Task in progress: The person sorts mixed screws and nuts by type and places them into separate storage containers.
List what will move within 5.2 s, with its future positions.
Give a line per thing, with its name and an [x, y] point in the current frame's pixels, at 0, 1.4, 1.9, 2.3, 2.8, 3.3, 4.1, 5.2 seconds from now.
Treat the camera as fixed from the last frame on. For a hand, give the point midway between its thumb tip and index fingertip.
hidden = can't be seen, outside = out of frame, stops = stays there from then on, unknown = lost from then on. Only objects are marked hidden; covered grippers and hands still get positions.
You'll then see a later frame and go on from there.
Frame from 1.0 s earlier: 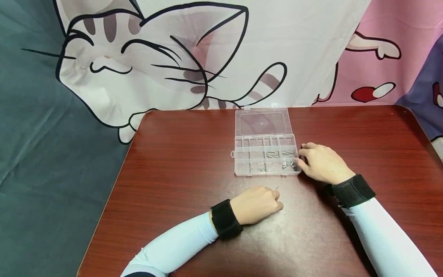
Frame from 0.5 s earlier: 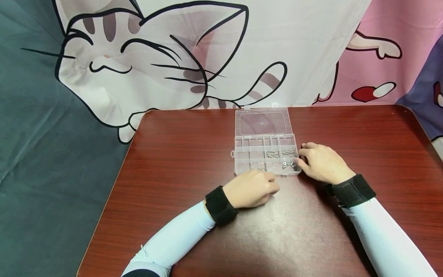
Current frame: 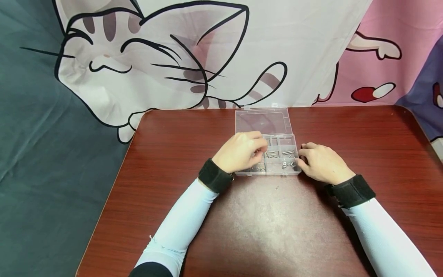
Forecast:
left hand: [254, 152] [273, 163] [276, 186] [273, 192] [271, 193] [271, 192] [254, 155] [266, 146]

